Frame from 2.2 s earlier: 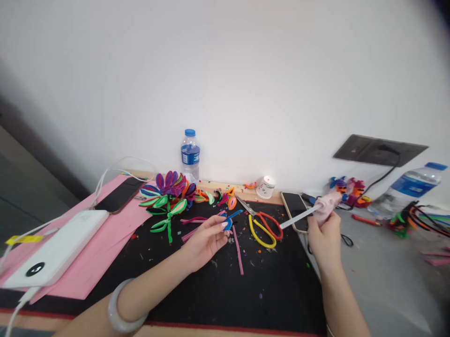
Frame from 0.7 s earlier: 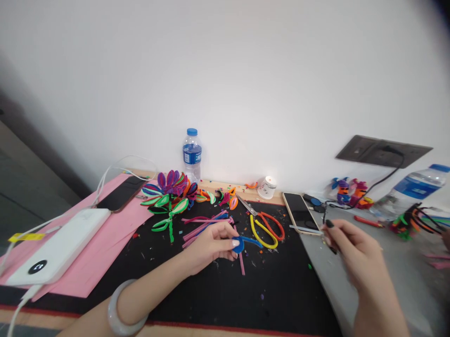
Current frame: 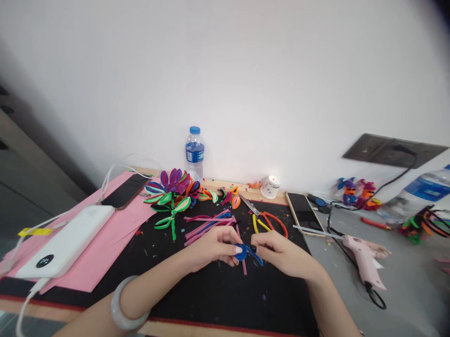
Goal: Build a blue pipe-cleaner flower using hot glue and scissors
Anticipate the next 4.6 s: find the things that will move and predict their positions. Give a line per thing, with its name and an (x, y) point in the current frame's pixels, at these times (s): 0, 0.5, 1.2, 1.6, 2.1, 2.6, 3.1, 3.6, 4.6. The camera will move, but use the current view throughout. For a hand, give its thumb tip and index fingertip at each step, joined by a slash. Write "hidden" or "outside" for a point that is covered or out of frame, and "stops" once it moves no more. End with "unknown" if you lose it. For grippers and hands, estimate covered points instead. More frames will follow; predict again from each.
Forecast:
blue pipe-cleaner coil: (243, 252) (242, 248) (242, 244) (241, 241) (241, 239) (240, 237) stops
left hand: (243, 252)/(242, 247) (243, 248)/(240, 244) (242, 242)/(239, 237) (241, 240)/(238, 236) (240, 238)/(237, 235) (239, 237)/(237, 233) (239, 234)/(235, 232) stops
right hand: (253, 248)/(264, 262) (254, 246)/(262, 260) (252, 242)/(261, 254) (250, 239)/(260, 252) (249, 237)/(258, 250) (248, 236)/(257, 248) (247, 236)/(253, 249) (245, 234)/(252, 248) (243, 233)/(245, 235)

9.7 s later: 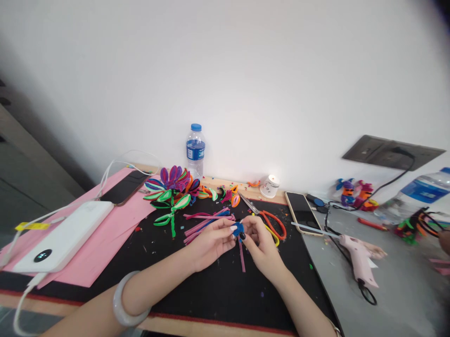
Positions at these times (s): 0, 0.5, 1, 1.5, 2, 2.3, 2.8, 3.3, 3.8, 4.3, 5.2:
left hand: (235, 228)/(233, 226) (236, 231)/(235, 227) (237, 231)/(235, 228) (238, 232)/(235, 230) (239, 232)/(235, 231) (239, 232)/(235, 231) (239, 232)/(236, 232) (239, 233)/(236, 234) (239, 232)/(238, 232) (235, 228)/(235, 225) (240, 251)/(245, 228)
right hand: (243, 234)/(242, 225) (243, 234)/(242, 225) (243, 233)/(241, 226) (244, 233)/(240, 224) (245, 233)/(241, 223) (243, 234)/(240, 224) (242, 232)/(239, 225) (239, 233)/(235, 226) (240, 232)/(236, 227) (244, 229)/(240, 225) (240, 235)/(237, 236)

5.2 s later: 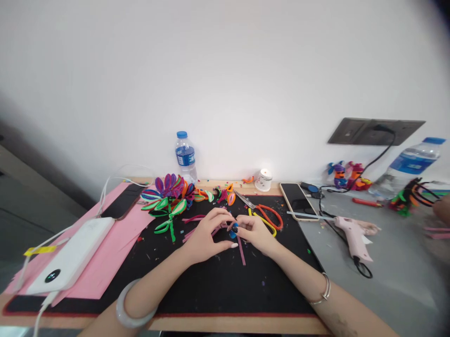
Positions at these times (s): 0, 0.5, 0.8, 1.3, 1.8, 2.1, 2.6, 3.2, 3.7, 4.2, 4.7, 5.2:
blue pipe-cleaner coil: (233, 231) (236, 242) (236, 241) (234, 237) (233, 235) stops
left hand: (235, 245)/(238, 224) (239, 251)/(244, 236) (238, 250)/(243, 237) (238, 246)/(241, 234) (236, 243)/(238, 231) (236, 243)/(237, 231) (236, 242)/(237, 231) (235, 240)/(236, 231) (232, 238)/(235, 229) (233, 239)/(236, 230) (233, 239)/(235, 228) (232, 238)/(235, 225)
right hand: (233, 230)/(232, 232) (234, 238)/(229, 243) (233, 235)/(231, 245) (237, 228)/(228, 239) (237, 232)/(228, 237) (237, 231)/(228, 237) (237, 231)/(227, 236) (236, 232)/(228, 237) (234, 232)/(230, 235) (235, 233)/(233, 237) (233, 234)/(232, 238) (235, 232)/(230, 235)

